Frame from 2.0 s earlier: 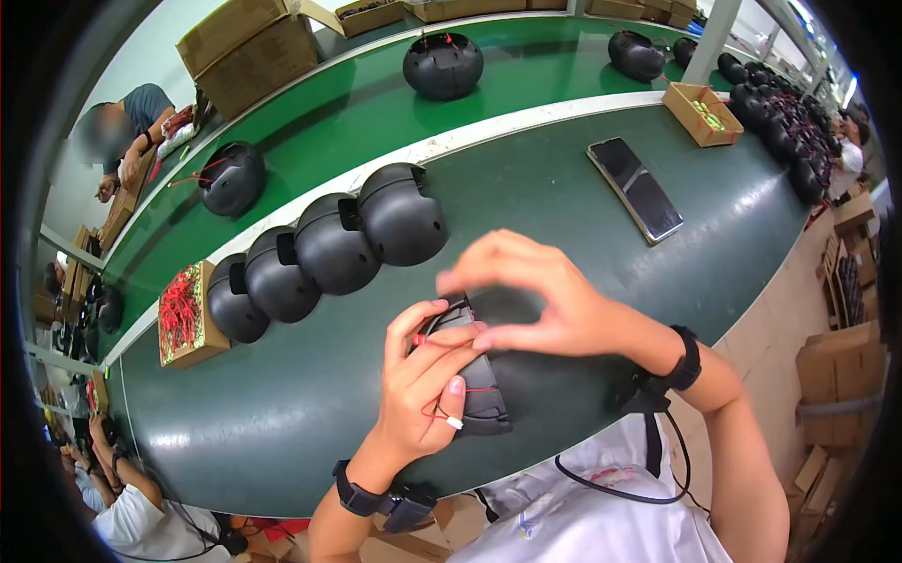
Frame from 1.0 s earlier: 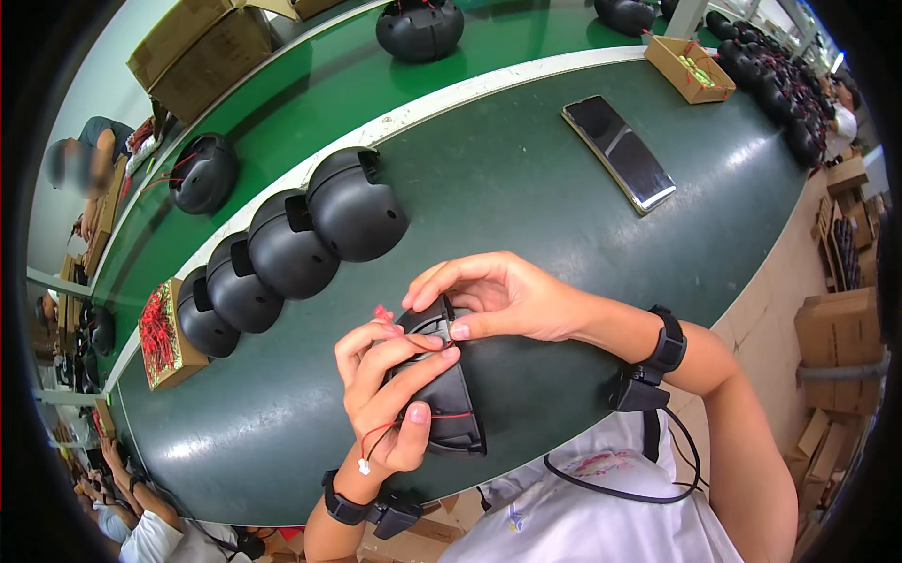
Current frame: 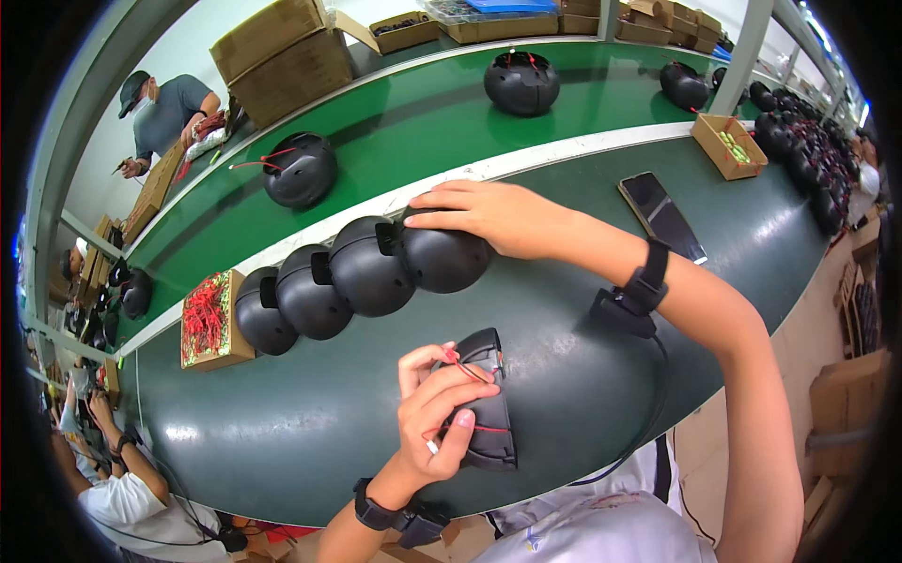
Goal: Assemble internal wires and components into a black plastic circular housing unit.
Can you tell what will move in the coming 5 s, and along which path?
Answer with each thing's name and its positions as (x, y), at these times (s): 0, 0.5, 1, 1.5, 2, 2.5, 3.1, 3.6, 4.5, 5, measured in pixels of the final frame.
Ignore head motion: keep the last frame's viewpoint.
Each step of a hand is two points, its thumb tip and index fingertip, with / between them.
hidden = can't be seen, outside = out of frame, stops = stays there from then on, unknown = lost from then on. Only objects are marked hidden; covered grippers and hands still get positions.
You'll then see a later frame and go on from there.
black housing half with red wires: (476, 400) (465, 388) (470, 399) (480, 410) (508, 413) (285, 195) (220, 214) (243, 188) stops
black plastic half shell: (445, 248) (555, 338) (539, 389) (539, 394) (563, 412) (326, 165) (239, 213) (260, 187) stops
left hand: (475, 415)/(491, 388) (456, 398)/(472, 375) (470, 414)/(488, 389) (482, 428)/(493, 396) (512, 439)/(473, 343) (486, 354)/(471, 369) (510, 378)/(503, 365) (500, 386)/(490, 381) (452, 208)/(456, 232) (478, 181)/(482, 200)
right hand: (467, 234)/(406, 220) (557, 332)/(583, 300) (530, 387)/(495, 325) (565, 410)/(500, 325) (594, 453)/(491, 360) (339, 237)/(323, 90) (221, 232)/(236, 165) (228, 189)/(235, 140) outside outside

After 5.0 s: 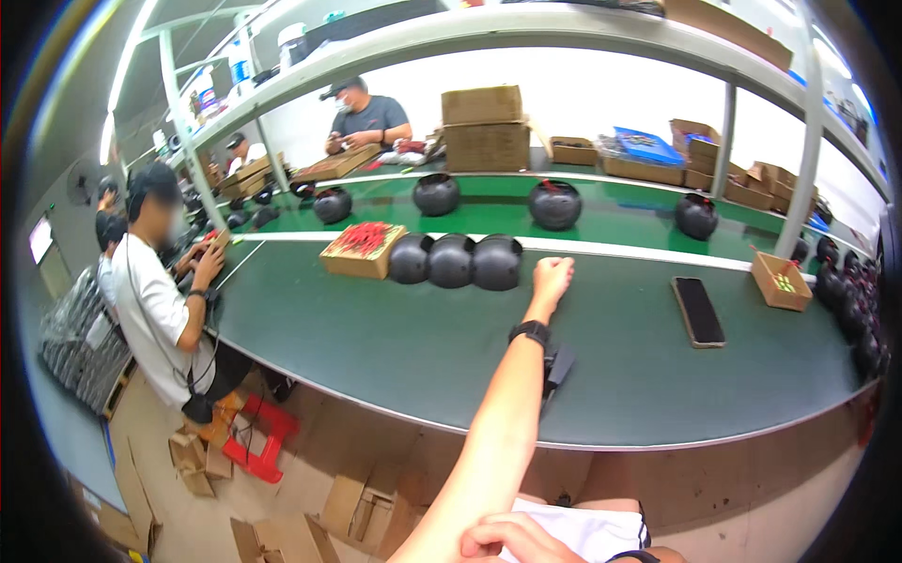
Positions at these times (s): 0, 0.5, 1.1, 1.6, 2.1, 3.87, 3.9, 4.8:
left hand: (572, 257)/(570, 270) (554, 257)/(552, 269) (551, 254)/(548, 265) (541, 250)/(539, 262) (541, 252)/(533, 266) (554, 269)/(548, 286) (554, 268)/(548, 285) (586, 257)/(583, 261)
right hand: outside (523, 468)/(515, 455) (490, 562)/(476, 548) (555, 425)/(561, 413) (617, 271)/(618, 273) (597, 308)/(597, 304) (598, 308)/(597, 304) (646, 297)/(644, 294)

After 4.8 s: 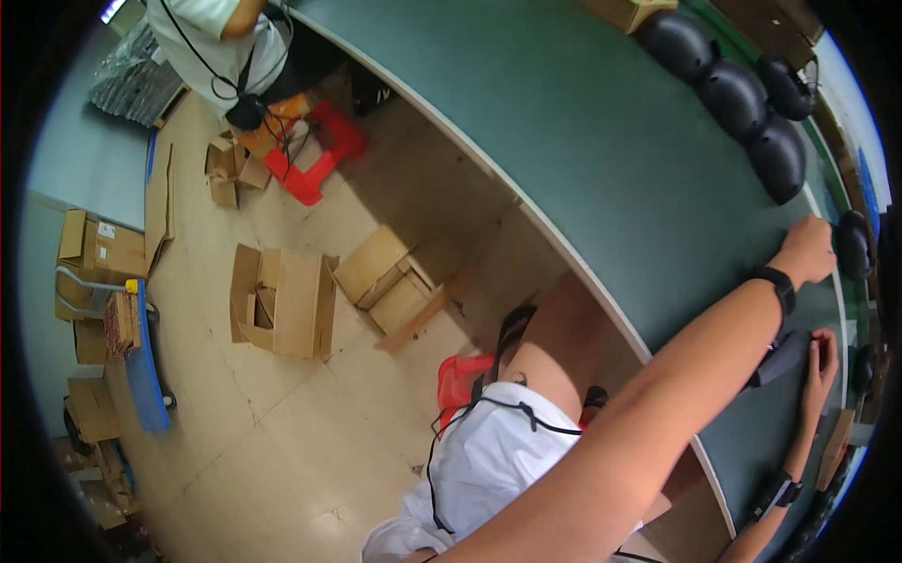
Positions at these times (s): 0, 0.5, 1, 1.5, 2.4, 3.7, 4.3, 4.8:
left hand: (826, 250)/(819, 247) (801, 277)/(792, 267) (839, 236)/(825, 235) (807, 253)/(790, 246) (801, 283)/(786, 269) (822, 264)/(812, 280) (796, 306)/(779, 303) (806, 287)/(773, 311)
right hand: (816, 342)/(816, 336) (815, 314)/(817, 292) (821, 329)/(821, 328) (788, 350)/(795, 341) (745, 388)/(766, 354) (743, 379)/(749, 358) (752, 367)/(758, 344) (778, 335)/(783, 329)

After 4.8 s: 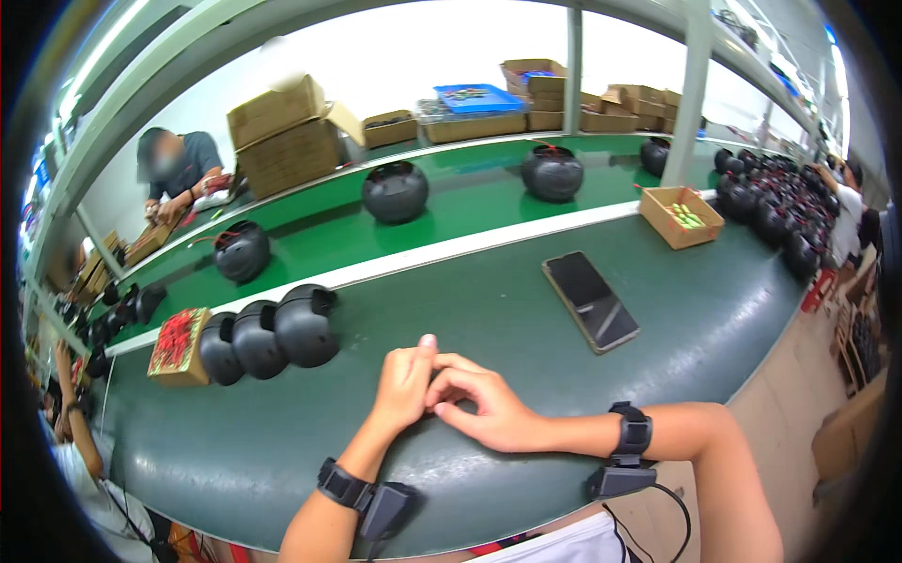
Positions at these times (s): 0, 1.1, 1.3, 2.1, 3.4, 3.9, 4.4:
left hand: (431, 338)/(447, 375) (407, 333)/(407, 368) (403, 331)/(405, 367) (401, 340)/(391, 362) (397, 360)/(406, 369) (391, 357)/(391, 373) (393, 357)/(390, 373)
right hand: (440, 408)/(436, 403) (437, 412)/(422, 397) (437, 410)/(422, 393) (426, 403)/(413, 372) (416, 431)/(424, 432) (420, 441)/(422, 448) (422, 441)/(424, 450)

